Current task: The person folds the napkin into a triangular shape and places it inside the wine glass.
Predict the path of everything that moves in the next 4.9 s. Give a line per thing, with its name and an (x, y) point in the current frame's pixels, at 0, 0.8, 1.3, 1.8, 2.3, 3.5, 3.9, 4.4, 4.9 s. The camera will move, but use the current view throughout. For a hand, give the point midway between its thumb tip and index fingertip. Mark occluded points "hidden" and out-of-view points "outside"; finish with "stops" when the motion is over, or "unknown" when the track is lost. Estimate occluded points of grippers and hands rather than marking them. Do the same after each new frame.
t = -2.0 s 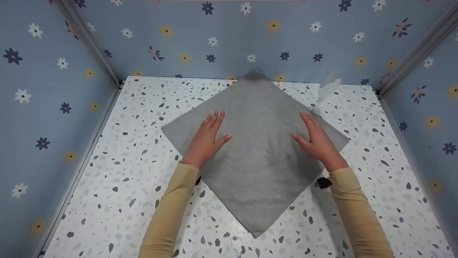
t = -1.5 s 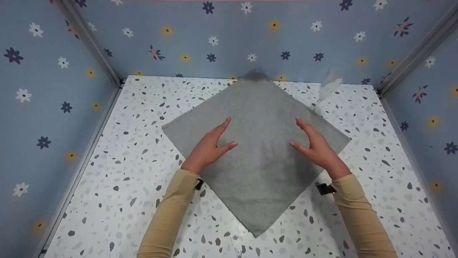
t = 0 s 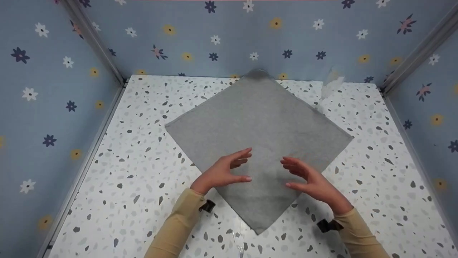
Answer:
left hand: (246, 160) (252, 182) (252, 188) (250, 190) (249, 191) (247, 192) (246, 187) (245, 178) (243, 176)
right hand: (280, 168) (271, 187) (268, 195) (266, 196) (265, 199) (262, 190) (263, 186) (264, 188) (263, 190)

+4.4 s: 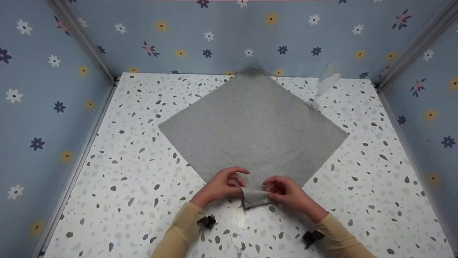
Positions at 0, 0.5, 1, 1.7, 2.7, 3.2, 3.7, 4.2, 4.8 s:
left hand: (241, 178) (239, 176) (239, 172) (235, 153) (235, 134) (234, 133) (233, 134) (233, 141) (230, 148)
right hand: (260, 187) (259, 190) (266, 177) (267, 155) (265, 137) (265, 133) (266, 135) (266, 141) (268, 148)

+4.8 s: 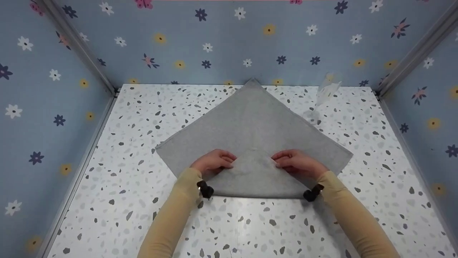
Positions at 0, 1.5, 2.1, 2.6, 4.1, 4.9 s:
left hand: (230, 159) (224, 139) (221, 137) (218, 139) (216, 152) (217, 143)
right hand: (268, 159) (275, 139) (276, 133) (278, 138) (284, 148) (284, 142)

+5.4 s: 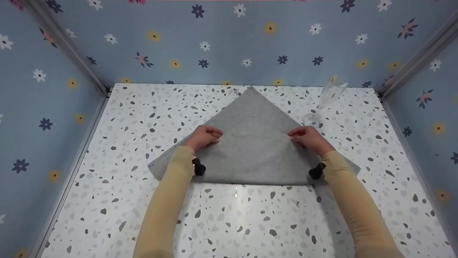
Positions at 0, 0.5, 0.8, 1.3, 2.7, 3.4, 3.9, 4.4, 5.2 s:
gray cloth napkin: (253, 148) (253, 147) (253, 147) (254, 153) (253, 159) (253, 153) (254, 155) (254, 169) (253, 175)
left hand: (216, 135) (214, 135) (212, 136) (212, 143) (212, 147) (213, 131) (212, 134) (211, 148) (210, 152)
right hand: (284, 134) (286, 135) (287, 136) (289, 143) (285, 143) (285, 128) (286, 132) (288, 143) (282, 146)

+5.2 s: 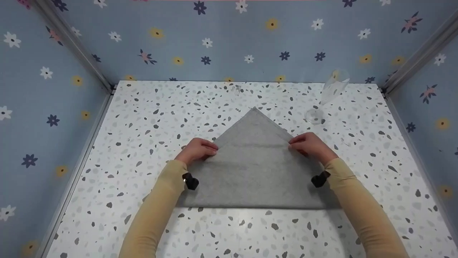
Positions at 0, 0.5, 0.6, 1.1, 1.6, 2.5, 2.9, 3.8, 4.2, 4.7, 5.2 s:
left hand: (212, 148) (213, 141) (213, 139) (213, 134) (213, 138) (222, 133) (221, 130) (211, 137) (208, 138) (199, 146) (209, 169)
right hand: (284, 142) (281, 135) (281, 133) (281, 130) (282, 134) (277, 129) (276, 126) (290, 133) (293, 131) (306, 140) (296, 168)

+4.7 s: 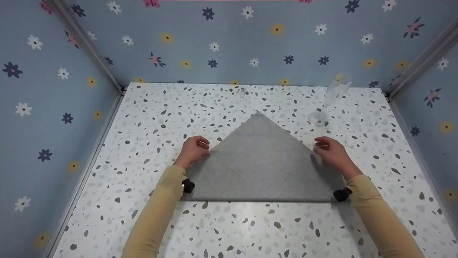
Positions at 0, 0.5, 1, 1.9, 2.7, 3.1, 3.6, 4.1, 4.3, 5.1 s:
gray cloth napkin: (260, 168) (261, 168) (262, 167) (262, 155) (261, 151) stops
left hand: (205, 145) (214, 167) (226, 176) (225, 161) (248, 174) (255, 184) (255, 186) (243, 183) (235, 182) (202, 175)
right hand: (309, 141) (299, 168) (291, 174) (289, 160) (265, 170) (254, 179) (260, 181) unknown

